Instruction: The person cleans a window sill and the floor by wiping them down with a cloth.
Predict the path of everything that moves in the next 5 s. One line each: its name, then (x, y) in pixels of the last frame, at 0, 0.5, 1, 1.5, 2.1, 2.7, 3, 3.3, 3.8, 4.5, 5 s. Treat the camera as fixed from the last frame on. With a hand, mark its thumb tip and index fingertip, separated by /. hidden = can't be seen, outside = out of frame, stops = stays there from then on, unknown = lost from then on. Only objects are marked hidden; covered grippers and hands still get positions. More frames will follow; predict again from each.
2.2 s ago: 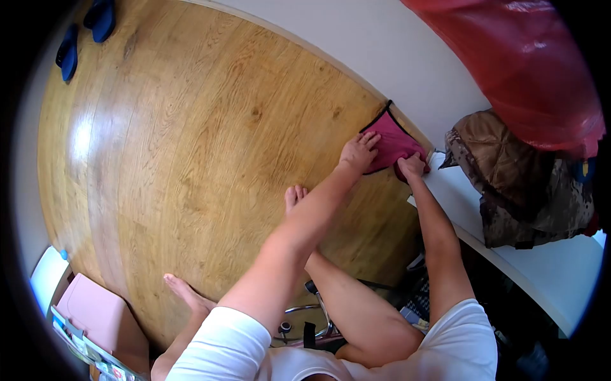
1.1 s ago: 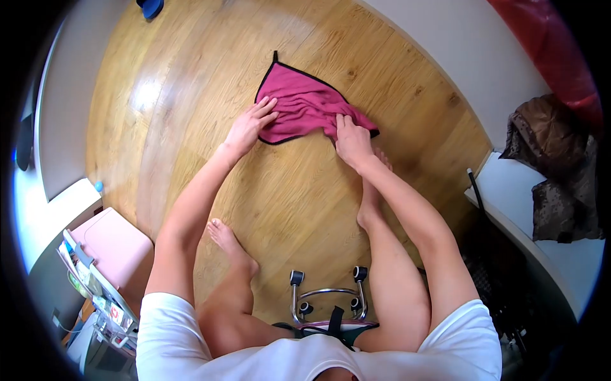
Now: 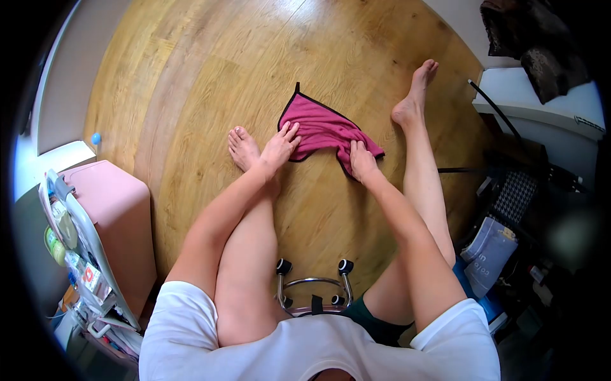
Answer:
pink cloth with black trim: (323, 129) (323, 127) (332, 132) (388, 107) (444, 118) (448, 143) (429, 147) (409, 121) (353, 123) (337, 163) (333, 100)
left hand: (290, 146)/(298, 136) (291, 148)/(298, 137) (298, 151)/(307, 141) (367, 144)/(367, 130) (424, 143)/(428, 123) (433, 141)/(438, 136) (415, 134)/(418, 135) (386, 107)/(391, 107) (322, 124)/(323, 114) (318, 145)/(324, 141) (301, 77)/(316, 69)
right hand: (356, 152)/(354, 140) (359, 151)/(355, 139) (361, 152)/(355, 141) (395, 100)/(401, 87) (456, 120)/(468, 117) (455, 157)/(458, 166) (431, 173)/(435, 184) (419, 143)/(430, 154) (369, 138)/(381, 142) (363, 177)/(364, 172) (348, 125)/(356, 106)

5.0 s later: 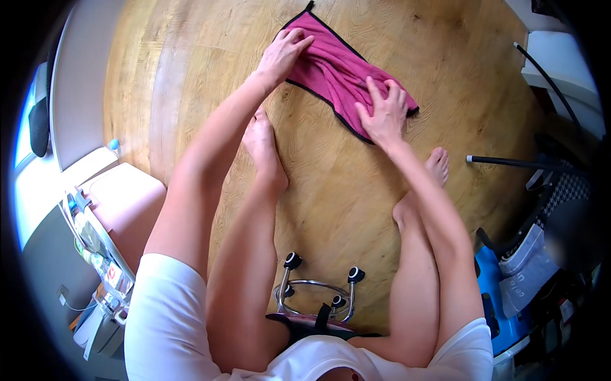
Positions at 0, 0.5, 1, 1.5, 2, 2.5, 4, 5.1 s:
pink cloth with black trim: (340, 74) (336, 142) (337, 145) (335, 147) (331, 128) (334, 95) (248, 83) (215, 196)
left hand: (294, 51)/(312, 38) (296, 149)/(307, 133) (303, 153)/(309, 134) (294, 153)/(306, 136) (284, 127)/(285, 115) (297, 116)/(309, 94) (249, 77)/(255, 54) (223, 215)/(211, 217)
right hand: (363, 104)/(371, 79) (363, 177)/(352, 149) (366, 178)/(351, 153) (372, 170)/(351, 153) (388, 145)/(381, 124) (373, 149)/(379, 124) (274, 149)/(265, 120) (228, 187)/(221, 178)

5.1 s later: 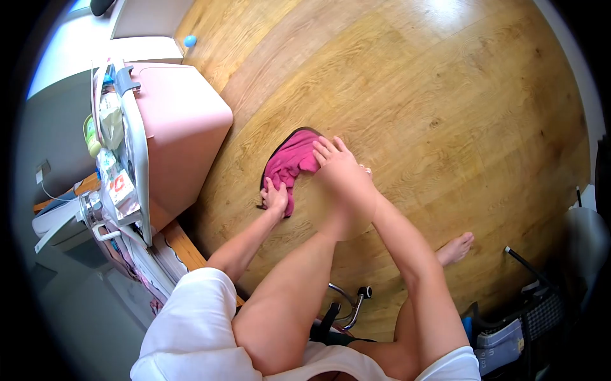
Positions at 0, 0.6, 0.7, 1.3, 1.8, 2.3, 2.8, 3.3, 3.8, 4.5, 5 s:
pink cloth with black trim: (291, 160) (402, 122) (420, 130) (426, 158) (407, 203) (384, 239) (380, 243) (380, 242) (393, 202) (333, 222) (359, 276)
left hand: (284, 181)/(265, 176) (383, 150)/(381, 134) (402, 155)/(402, 140) (407, 166)/(421, 152) (383, 204)/(399, 199) (365, 246)/(377, 241) (365, 250)/(377, 242) (364, 248)/(378, 243) (379, 200)/(395, 196) (314, 243)/(321, 232) (334, 287)/(343, 284)
right hand: (322, 164)/(316, 150) (424, 141)/(429, 121) (438, 147)/(445, 125) (434, 183)/(439, 160) (414, 227)/(412, 209) (388, 262)/(394, 241) (391, 265)/(394, 247) (392, 261)/(392, 247) (393, 238)/(398, 223) (356, 234)/(348, 219) (376, 277)/(375, 276)

